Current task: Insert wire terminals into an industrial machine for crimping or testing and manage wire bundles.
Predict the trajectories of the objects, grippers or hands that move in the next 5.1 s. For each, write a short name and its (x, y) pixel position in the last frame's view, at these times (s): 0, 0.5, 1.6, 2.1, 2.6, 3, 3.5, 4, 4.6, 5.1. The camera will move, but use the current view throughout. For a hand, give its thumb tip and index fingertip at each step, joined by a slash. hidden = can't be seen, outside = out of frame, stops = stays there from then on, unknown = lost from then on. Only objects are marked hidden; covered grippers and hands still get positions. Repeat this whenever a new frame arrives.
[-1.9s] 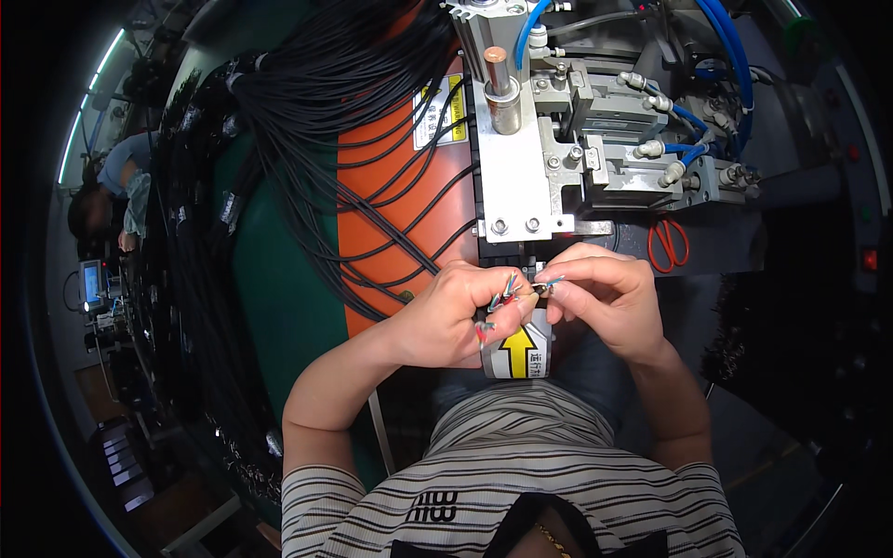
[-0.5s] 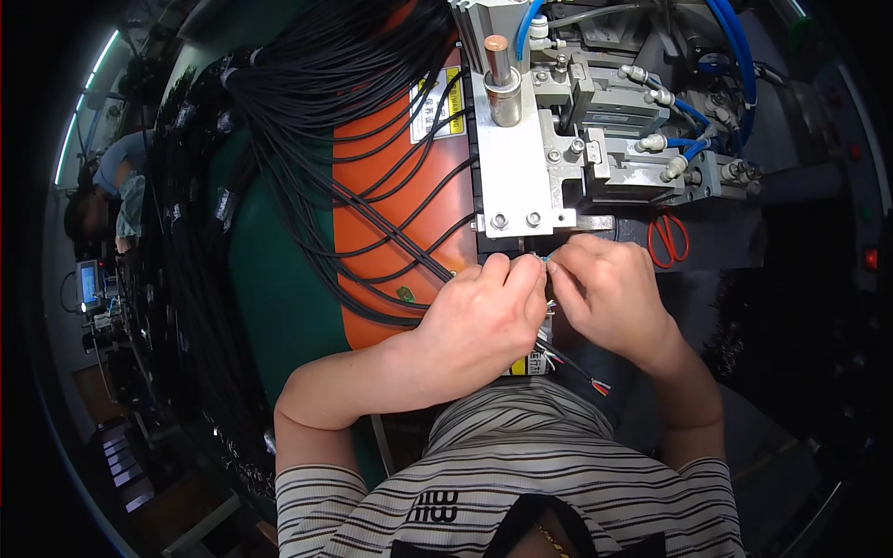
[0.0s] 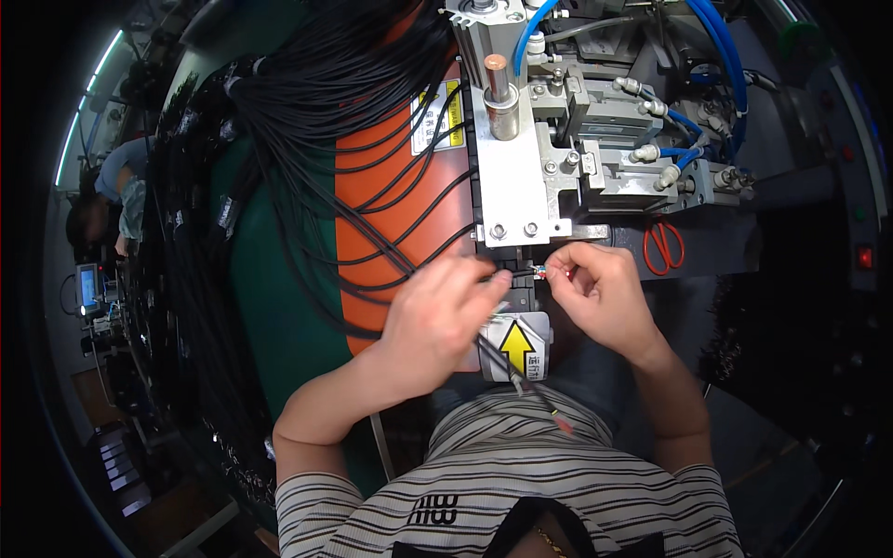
handful of black cables with colored wire ends: (407, 265) (409, 275) (426, 273) (422, 271) (423, 275) (420, 273) (432, 277) (425, 273) (385, 254) (396, 272)
left hand: (482, 311)/(508, 277) (493, 314)/(493, 244) (524, 315)/(528, 295) (523, 309)/(525, 293) (509, 321)/(523, 295) (500, 318)/(523, 272) (512, 313)/(542, 273) (511, 310)/(540, 269) (460, 306)/(480, 273) (489, 303)/(494, 279)
right hand: (550, 273)/(556, 269) (502, 324)/(484, 300) (543, 302)/(537, 267) (556, 285)/(536, 278) (549, 286)/(558, 284) (553, 278)/(557, 275) (556, 278)/(556, 268) (555, 271)/(554, 260) (549, 270)/(550, 268) (531, 284)/(532, 255)

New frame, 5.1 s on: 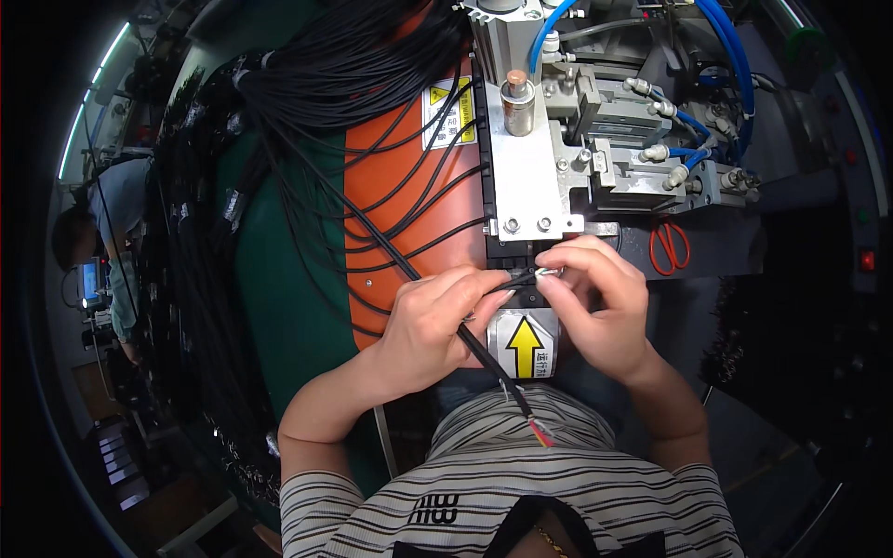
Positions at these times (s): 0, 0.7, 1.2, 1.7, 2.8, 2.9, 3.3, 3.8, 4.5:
handful of black cables with colored wire ends: (406, 268) (428, 269) (431, 264) (425, 262) (427, 269) stops
left hand: (498, 300)/(503, 276) (525, 299)/(533, 283) (536, 295)/(536, 288) (525, 304)/(521, 321) (511, 305)/(538, 264) (515, 303)/(537, 264) (509, 315)/(544, 271) (524, 302)/(535, 273) (511, 311)/(547, 270)
right hand: (540, 281)/(541, 252) (546, 294)/(541, 257) (563, 282)/(543, 269) (554, 288)/(536, 278) (562, 278)/(569, 278) (562, 279)/(568, 279) (563, 275)/(566, 275) (562, 270)/(566, 269) (556, 268)/(561, 258)

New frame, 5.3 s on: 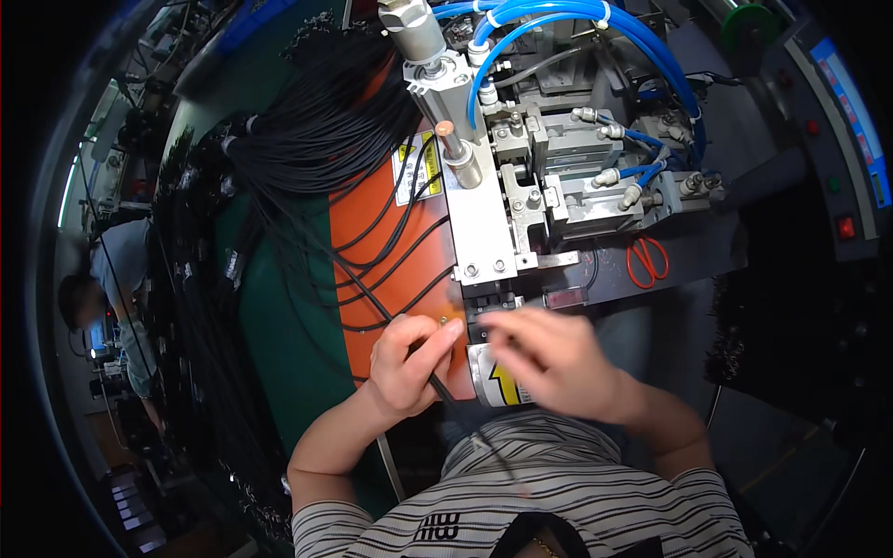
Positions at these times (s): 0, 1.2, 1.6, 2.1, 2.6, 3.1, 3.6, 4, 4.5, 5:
handful of black cables with colored wire ends: (382, 310) (407, 301) (414, 305) (419, 307) (419, 305) (418, 310) (422, 313) (420, 310) (381, 289) (379, 323)
left hand: (453, 342)/(455, 322) (496, 320)/(503, 315) (510, 329)/(511, 316) (513, 327)/(506, 329) (515, 336)/(507, 342) (496, 341)/(513, 302) (497, 343)/(524, 300) (499, 340)/(520, 298) (444, 321)/(465, 302) (465, 345)/(470, 326)
right hand: (495, 349)/(489, 325) (531, 307)/(515, 295) (524, 319)/(516, 313) (533, 320)/(521, 299) (535, 319)/(519, 310) (541, 308)/(544, 305) (539, 304)/(541, 297) (537, 302)/(541, 294) (536, 295)/(534, 288) (535, 318)/(516, 307)

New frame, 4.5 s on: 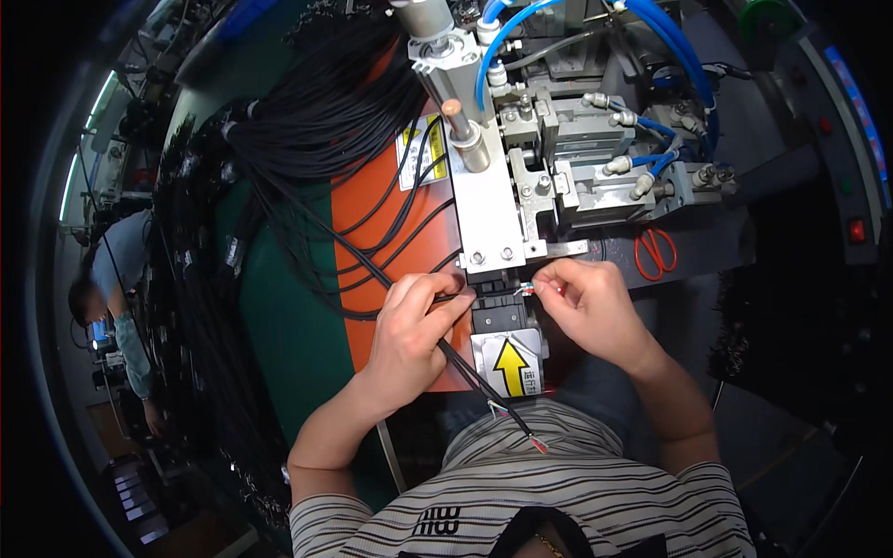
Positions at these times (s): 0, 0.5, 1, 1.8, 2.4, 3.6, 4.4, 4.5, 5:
handful of black cables with colored wire ends: (382, 279) (380, 314) (393, 324) (404, 312) (400, 309) (400, 318) (404, 313) (403, 311) (383, 294)
left hand: (446, 312)/(468, 293) (468, 338)/(473, 319) (507, 329)/(514, 313) (515, 324)/(522, 311) (510, 317)/(513, 310) (486, 332)/(513, 292) (499, 332)/(528, 293) (494, 329)/(524, 292) (459, 314)/(464, 286)
right hand: (541, 287)/(538, 280) (539, 311)/(521, 299) (539, 314)/(528, 300) (533, 308)/(519, 291) (542, 308)/(520, 290) (542, 299)/(545, 296) (540, 292)/(543, 289) (540, 288)/(544, 286) (532, 324)/(526, 302)

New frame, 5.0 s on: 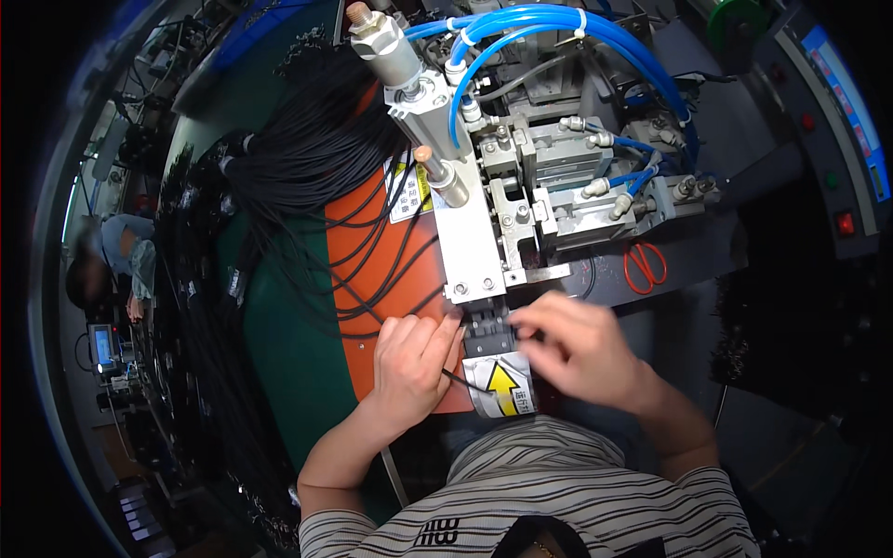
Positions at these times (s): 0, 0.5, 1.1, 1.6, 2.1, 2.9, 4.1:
handful of black cables with colored wire ends: (380, 319) (388, 323) (407, 326) (403, 321) (409, 323) (401, 331) (372, 319)
left hand: (454, 335)/(457, 309) (494, 340)/(494, 324) (503, 343)/(502, 333) (503, 339)/(500, 335) (497, 346)/(505, 334) (484, 352)/(512, 320) (456, 342)/(464, 316)
right hand: (524, 342)/(516, 322) (519, 325)/(507, 308) (522, 329)/(513, 307) (530, 322)/(508, 315) (528, 321)/(529, 319) (531, 317)/(532, 315) (534, 304)/(536, 300)

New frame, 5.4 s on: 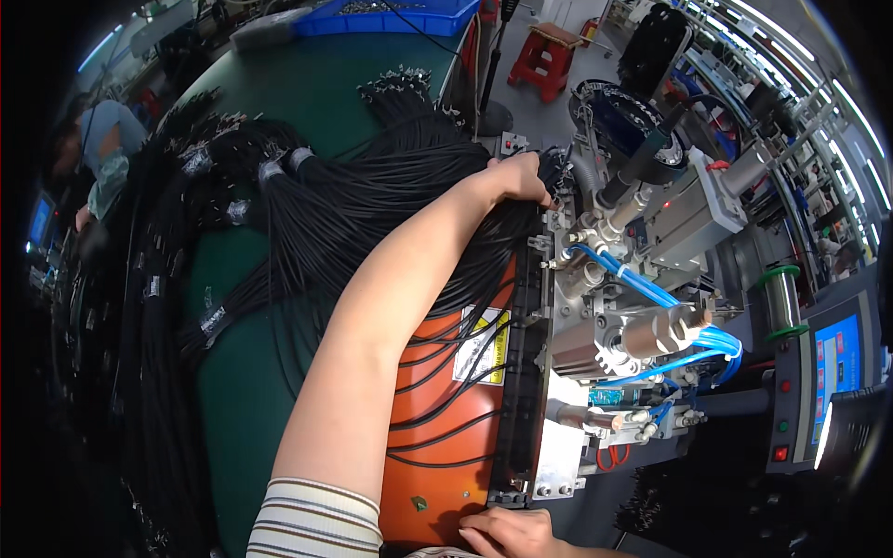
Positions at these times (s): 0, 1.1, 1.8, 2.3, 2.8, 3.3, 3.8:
black cable bundle with metal connectors: (412, 188) (381, 171) (390, 174) (238, 278) (168, 363) stops
taped black cable bundle with stripped ends: hidden hidden hidden (129, 386) (129, 386) (125, 360) (99, 439)
left hand: (552, 210)/(535, 179) (410, 72)/(409, 52) (348, 67)/(327, 54) (255, 255)/(242, 250) (136, 426)/(134, 418) (139, 384)/(127, 365) (121, 448)/(112, 450)
right hand: (466, 530)/(471, 523) (477, 520)/(479, 513) (479, 519)/(480, 512) (498, 495)/(497, 488) (379, 512)/(379, 509) (344, 520)/(344, 515) (328, 513)/(328, 514)

